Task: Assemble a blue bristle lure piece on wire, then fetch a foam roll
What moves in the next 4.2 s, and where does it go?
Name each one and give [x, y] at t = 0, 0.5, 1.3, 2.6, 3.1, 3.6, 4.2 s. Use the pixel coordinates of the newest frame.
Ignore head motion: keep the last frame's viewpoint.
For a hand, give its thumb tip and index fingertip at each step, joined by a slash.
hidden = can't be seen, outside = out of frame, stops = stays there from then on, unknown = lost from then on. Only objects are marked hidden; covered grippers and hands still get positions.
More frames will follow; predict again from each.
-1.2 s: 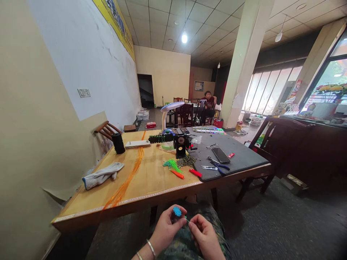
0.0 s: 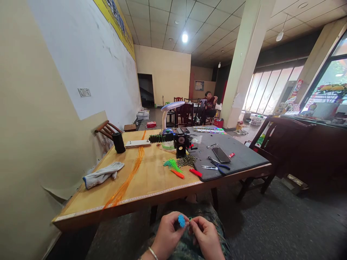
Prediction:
blue-tipped bristle lure piece with green thread: [181, 221] [186, 229] [179, 218] [178, 215] hidden hidden [166, 212]
orange-handled needle tool: [177, 173] [177, 173] [177, 173] [177, 173] [177, 173] [173, 174] [182, 221]
left hand: [188, 222]/[188, 226] [178, 230]/[187, 228] [189, 222]/[185, 228] [186, 220]/[183, 224] unknown
right hand: [190, 220]/[188, 229] [190, 218]/[185, 229] [188, 223]/[191, 228] [189, 214]/[192, 216] [194, 171]/[193, 171] [177, 176]/[176, 175] [186, 220]/[185, 226]

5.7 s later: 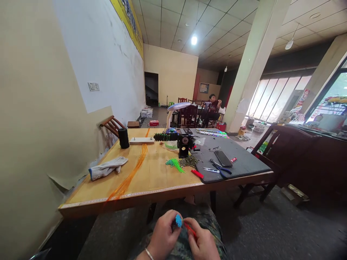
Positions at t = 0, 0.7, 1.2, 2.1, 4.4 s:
blue-tipped bristle lure piece with green thread: [178, 221] [181, 218] [179, 216] [179, 215] [188, 236]
orange-handled needle tool: [190, 230] [191, 230] [192, 228] [191, 227] [208, 250]
left hand: [181, 224]/[181, 226] [178, 225]/[180, 225] [186, 220]/[182, 224] [188, 219]/[184, 224] [197, 241]/[195, 245]
right hand: [189, 233]/[182, 223] [192, 236]/[183, 227] [191, 228]/[187, 229] [192, 229]/[187, 232] [206, 255]/[203, 256]

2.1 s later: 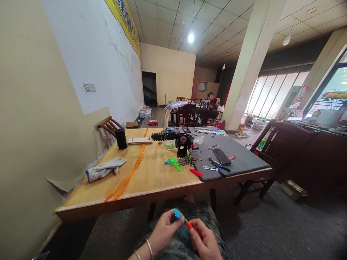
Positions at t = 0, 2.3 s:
blue-tipped bristle lure piece with green thread: [177, 214] [186, 235]
orange-handled needle tool: [189, 225] [205, 248]
left hand: [186, 218]/[182, 223] [194, 240]/[193, 243]
right hand: [191, 228]/[186, 230] [204, 253]/[201, 254]

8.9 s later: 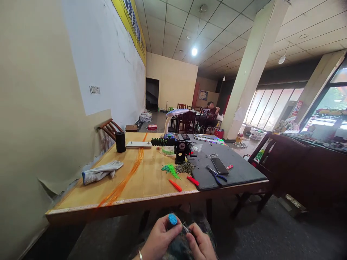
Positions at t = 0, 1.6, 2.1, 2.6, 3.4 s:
blue-tipped bristle lure piece with green thread: [172, 220] hidden hidden [175, 228] [176, 230]
red lighter: [193, 181] [193, 181] [192, 176] [189, 231] [187, 231]
silver thread snips: [186, 229] [202, 172] stops
right hand: [187, 234]/[186, 239] [203, 175]/[203, 174] [192, 179]/[190, 181] [191, 216]/[186, 238] [189, 217]/[185, 240]

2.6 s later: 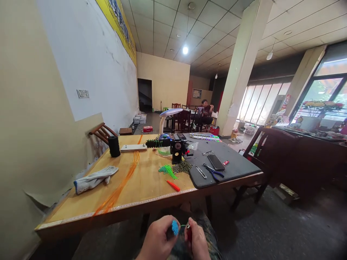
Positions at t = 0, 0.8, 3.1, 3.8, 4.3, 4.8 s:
blue-tipped bristle lure piece with green thread: [175, 228] [176, 230] [169, 207] [167, 222] stops
red lighter: [188, 230] [186, 229] [201, 176] stops
left hand: [175, 230]/[178, 233] [172, 233]/[178, 233] [178, 208]/[172, 210] [176, 230]/[174, 225] stops
right hand: [190, 214]/[187, 236] [188, 216]/[185, 238] [187, 200]/[182, 192] [182, 223]/[178, 225] [181, 230]/[178, 230] [180, 228]/[179, 232]

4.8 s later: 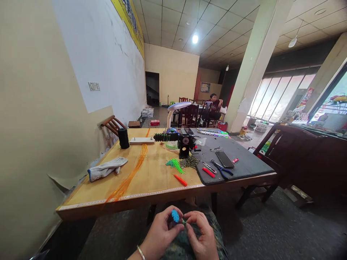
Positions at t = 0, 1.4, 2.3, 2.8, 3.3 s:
blue-tipped bristle lure piece with green thread: [175, 217] [176, 222] [179, 227] [181, 228] [179, 223]
left hand: [184, 227]/[182, 222] [186, 230]/[179, 233] [183, 232]/[178, 237] [185, 233]/[180, 239] [184, 234]/[180, 234]
right hand: [188, 224]/[187, 227] [185, 228]/[184, 230] [183, 233]/[185, 233] [186, 237]/[188, 237] [185, 232]/[188, 234]

